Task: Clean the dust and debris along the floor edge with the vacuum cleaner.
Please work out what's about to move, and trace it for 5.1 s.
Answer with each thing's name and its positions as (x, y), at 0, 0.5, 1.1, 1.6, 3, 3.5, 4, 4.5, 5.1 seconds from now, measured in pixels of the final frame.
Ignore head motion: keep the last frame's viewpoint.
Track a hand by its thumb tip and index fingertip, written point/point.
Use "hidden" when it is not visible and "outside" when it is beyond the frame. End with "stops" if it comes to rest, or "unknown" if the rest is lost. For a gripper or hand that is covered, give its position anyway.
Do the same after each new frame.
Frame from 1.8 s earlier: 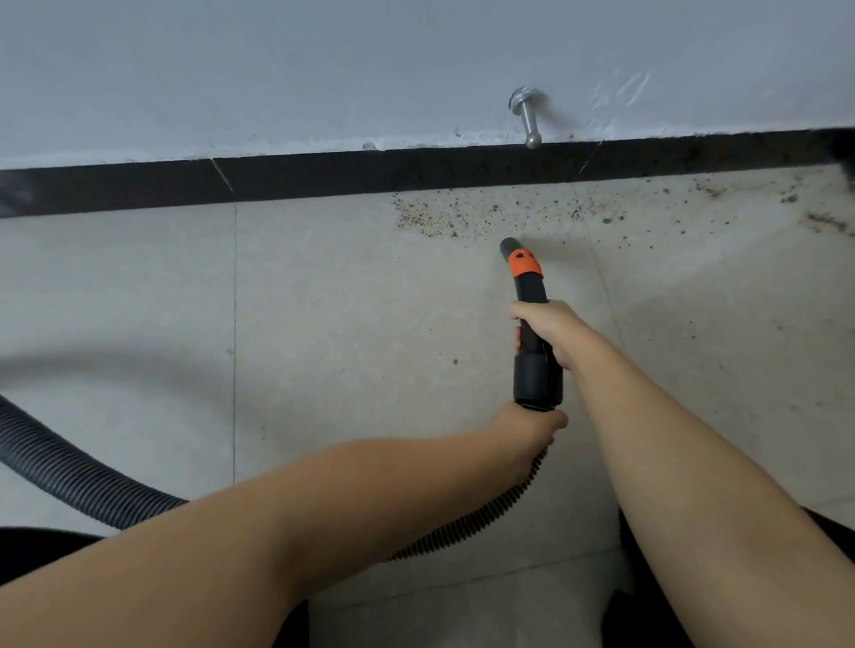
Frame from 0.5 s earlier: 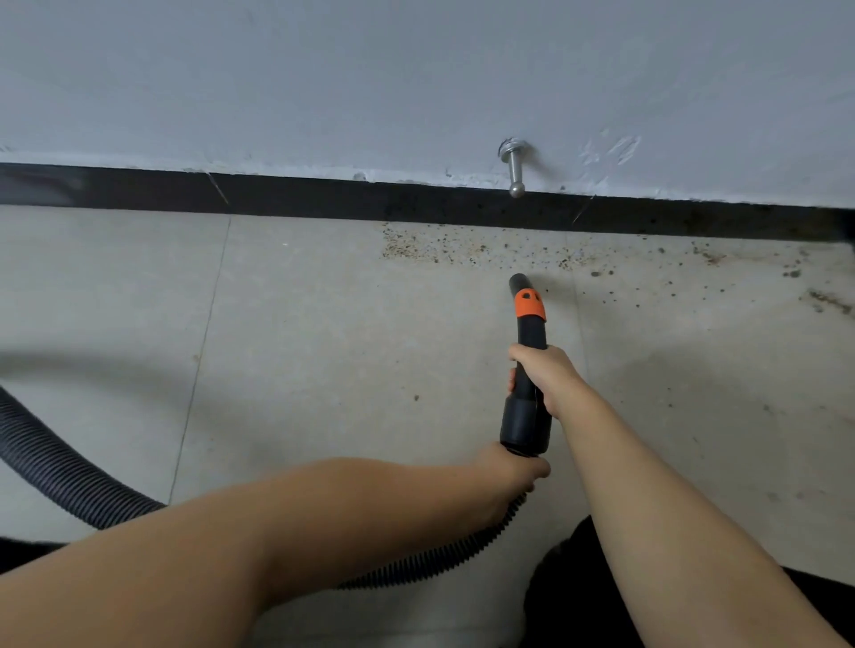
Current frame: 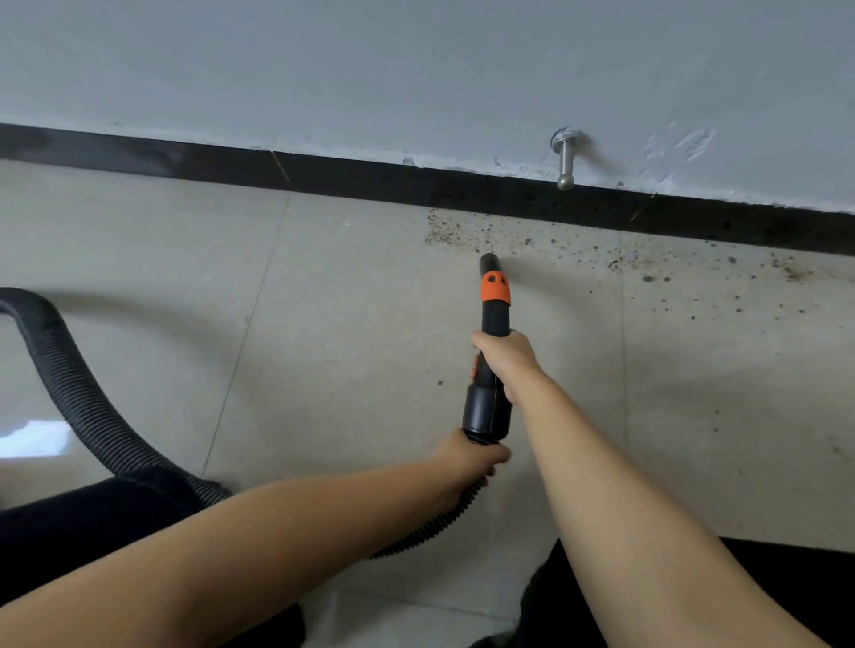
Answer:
black vacuum hose with orange-collared nozzle: (488, 394) (459, 381) (527, 367) (448, 359) (474, 335) (475, 409) (484, 409) (495, 336) (452, 323)
left hand: (510, 454)/(497, 440) (479, 440)/(470, 426) (538, 427)/(528, 414) (470, 412)/(463, 404) (484, 388)/(478, 381) (519, 473)/(506, 469) (519, 470)/(512, 466) (498, 388)/(492, 381) (465, 376)/(457, 371)
right hand: (472, 348)/(479, 343) (442, 336)/(447, 331) (516, 322)/(523, 320) (426, 316)/(432, 312) (461, 295)/(467, 291) (437, 373)/(442, 367) (447, 368)/(453, 364) (488, 295)/(496, 293) (435, 285)/(441, 281)

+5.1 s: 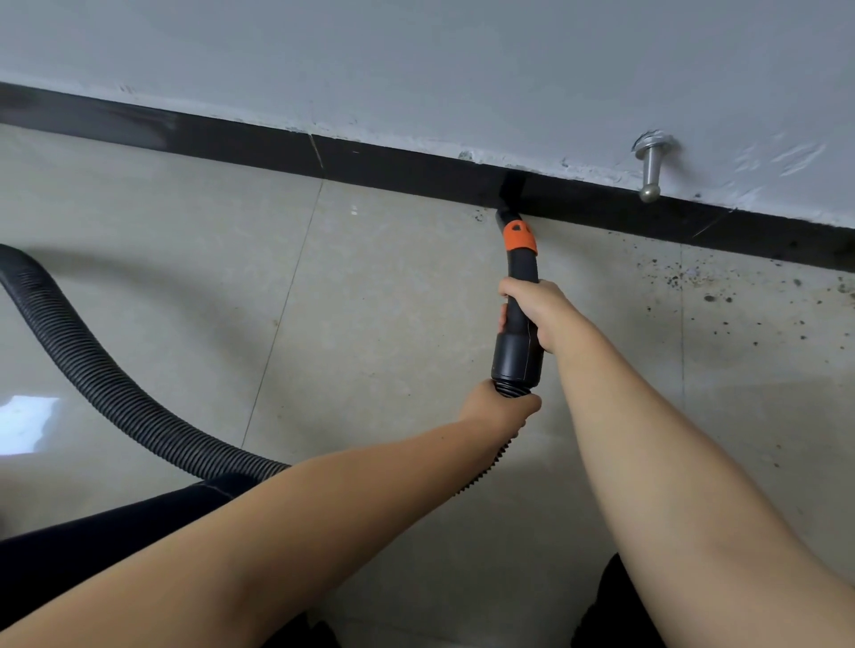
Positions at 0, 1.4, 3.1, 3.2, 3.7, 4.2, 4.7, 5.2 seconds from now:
black vacuum hose with orange-collared nozzle: (518, 345) (594, 363) (690, 555) (716, 551) (762, 512) (784, 504) (805, 474) (780, 478)
left hand: (532, 405)/(525, 401) (603, 423)/(590, 411) (696, 642)/(674, 633) (718, 634)/(710, 627) (798, 592)/(764, 568) (805, 580)/(777, 550) (825, 547)/(795, 519) (806, 550)/(797, 532)
right hand: (498, 300)/(505, 296) (583, 314)/(593, 313) (675, 481)/(687, 486) (702, 478)/(713, 484) (742, 445)/(754, 447) (781, 445)/(790, 445) (791, 415)/(805, 418) (749, 419)/(759, 417)

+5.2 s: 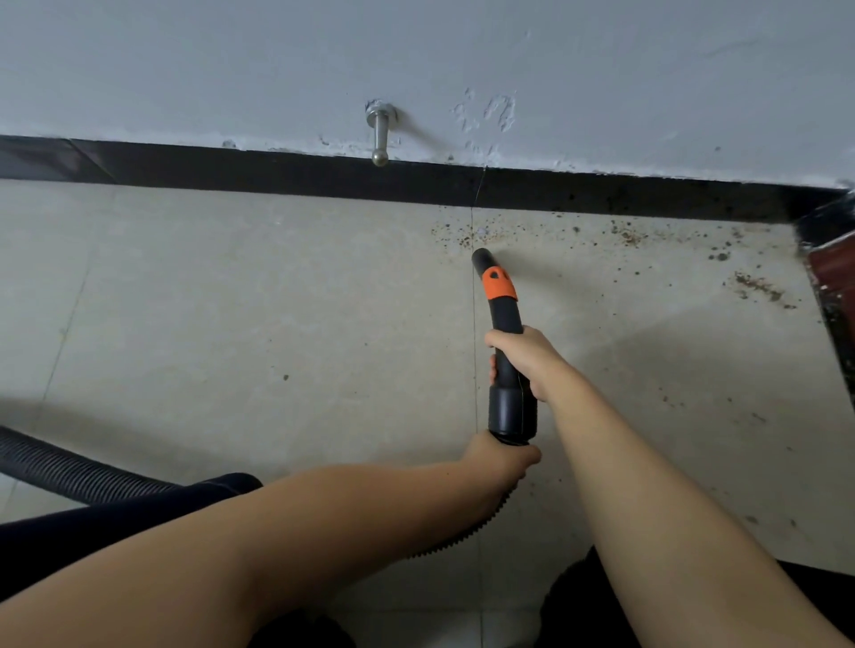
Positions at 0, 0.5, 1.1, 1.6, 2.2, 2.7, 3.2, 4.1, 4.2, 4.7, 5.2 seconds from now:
black vacuum hose with orange-collared nozzle: (512, 397) (480, 394) (499, 373) (448, 361) (500, 350) (501, 340) (489, 323) (461, 358) (458, 365) (570, 409) (629, 401)
left hand: (535, 457)/(527, 443) (502, 453)/(494, 441) (516, 433)/(508, 419) (468, 416)/(458, 405) (519, 406)/(512, 396) (515, 395)/(504, 385) (505, 376)/(494, 367) (495, 408)/(485, 405) (496, 412)/(484, 412) (584, 474)/(571, 459) (636, 463)/(613, 443)
right hand: (487, 349)/(492, 345) (460, 348)/(465, 343) (482, 328)/(488, 324) (433, 316)/(439, 312) (482, 307)/(488, 304) (491, 296)/(499, 295) (473, 282)/(478, 278) (426, 318)/(431, 312) (423, 324)/(427, 318) (556, 360)/(564, 359) (625, 353)/(638, 357)

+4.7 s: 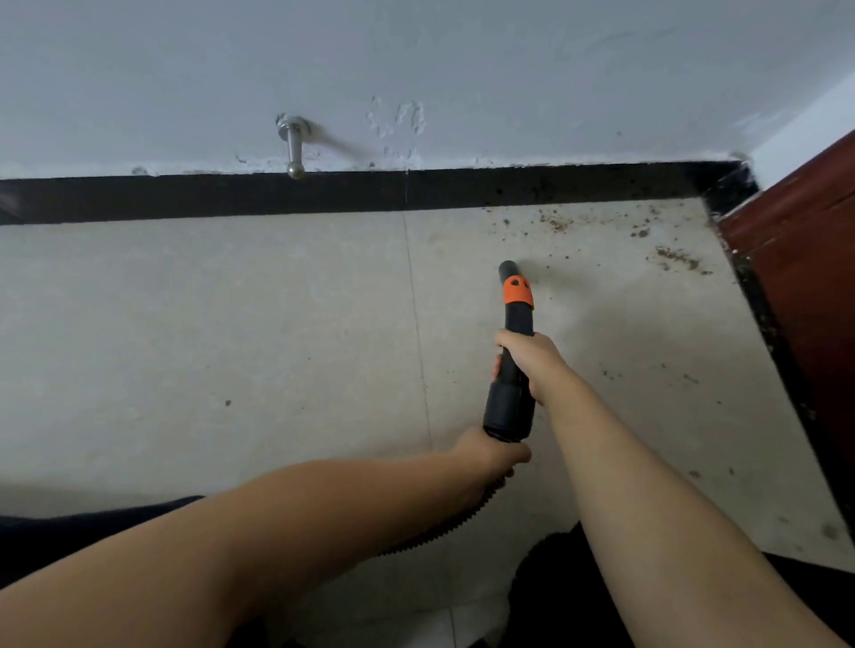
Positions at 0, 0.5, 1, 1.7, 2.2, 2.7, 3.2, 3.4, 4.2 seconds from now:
black vacuum hose with orange-collared nozzle: (510, 394) (566, 379) (599, 423) (560, 426) (596, 363) (562, 372) (572, 336) (601, 323) (554, 312)
left hand: (529, 455)/(516, 442) (576, 436)/(557, 421) (614, 488)/(603, 478) (569, 487)/(561, 480) (598, 415)/(588, 400) (583, 427)/(577, 420) (582, 386)/(573, 378) (607, 372)/(601, 363) (573, 360)/(566, 350)
right hand: (493, 348)/(500, 346) (558, 334)/(569, 336) (577, 375)/(586, 378) (546, 371)/(558, 375) (591, 322)/(599, 324) (538, 331)/(545, 327) (559, 294)/(568, 294) (590, 284)/(597, 285) (534, 274)/(538, 271)

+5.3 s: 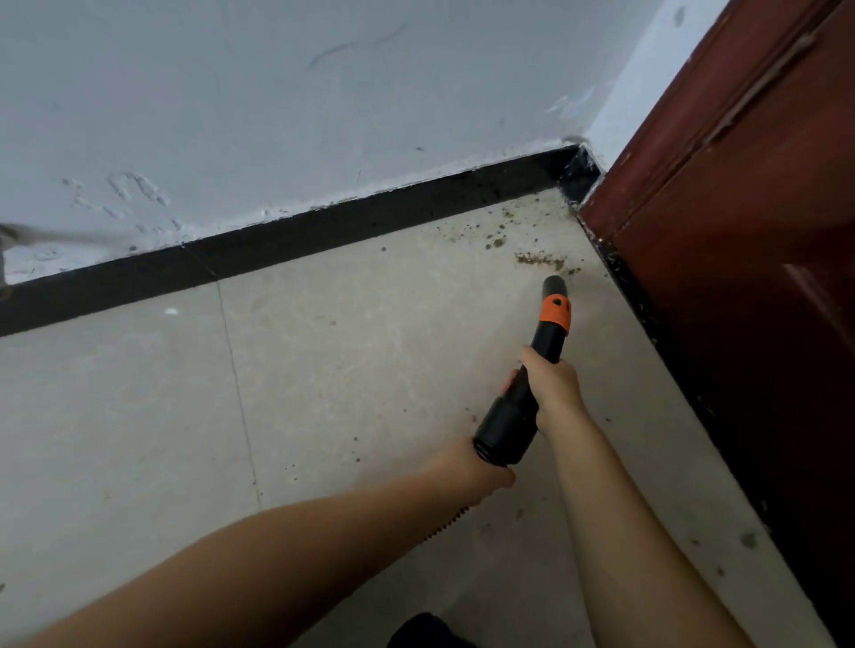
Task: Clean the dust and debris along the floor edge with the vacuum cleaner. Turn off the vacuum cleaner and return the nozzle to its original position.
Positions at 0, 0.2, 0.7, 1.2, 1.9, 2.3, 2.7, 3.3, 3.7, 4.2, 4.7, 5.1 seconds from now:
black vacuum hose with orange-collared nozzle: (512, 414) (541, 403) (480, 366) (555, 364) (568, 295) (582, 329) (523, 337) (510, 316) (436, 345) hidden hidden hidden
left hand: (511, 474)/(504, 461) (539, 462)/(536, 444) (497, 422)/(492, 411) (561, 421)/(550, 406) (589, 346)/(578, 341) (609, 386)/(599, 378) (551, 391)/(546, 382) (534, 369)/(524, 363) (465, 404)/(455, 401) unknown
right hand: (514, 361)/(522, 363) (542, 352)/(548, 353) (465, 318)/(472, 315) (549, 317)/(557, 317) (545, 255)/(550, 256) (549, 290)/(555, 290) (491, 296)/(496, 295) (480, 279)/(485, 278) (406, 307)/(412, 305) outside unknown

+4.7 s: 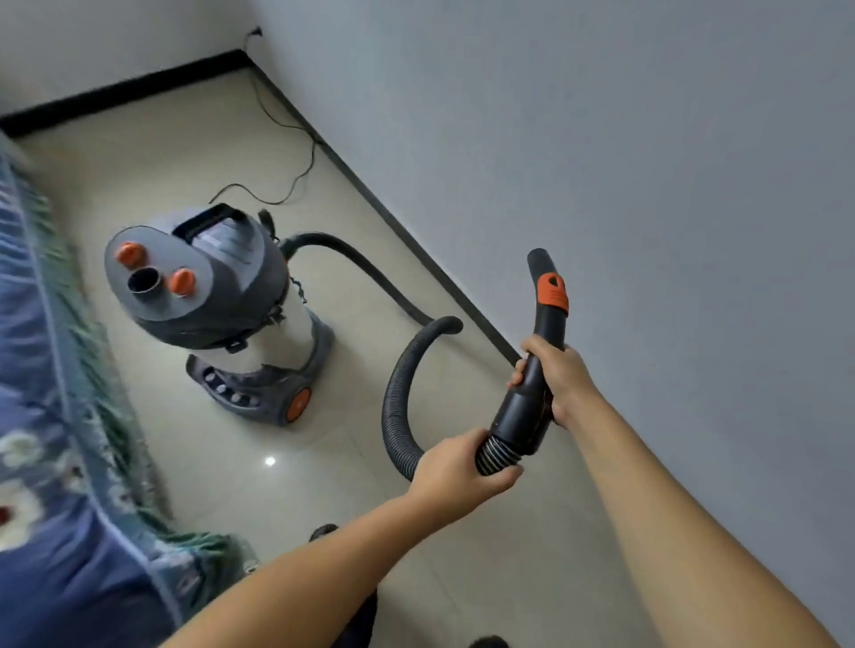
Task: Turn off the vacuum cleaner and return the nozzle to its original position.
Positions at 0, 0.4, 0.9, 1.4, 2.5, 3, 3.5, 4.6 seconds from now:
black vacuum hose with orange-collared nozzle: (526, 404) (220, 229) (148, 152) (164, 176) (58, 2) (133, 99) (130, 158) (284, 224)
left hand: (520, 464)/(497, 451) (244, 307)/(237, 291) (108, 233)/(116, 239) (113, 245)/(121, 241) (105, 174)/(100, 187) (66, 167)/(65, 182) (39, 170)/(40, 158) (262, 213)/(263, 217)
right hand: (516, 351)/(526, 350) (247, 177)/(260, 173) (175, 128)/(176, 122) (180, 158)/(184, 155) outside (53, 99)/(54, 66) (77, 119)/(116, 129) (277, 223)/(290, 235)

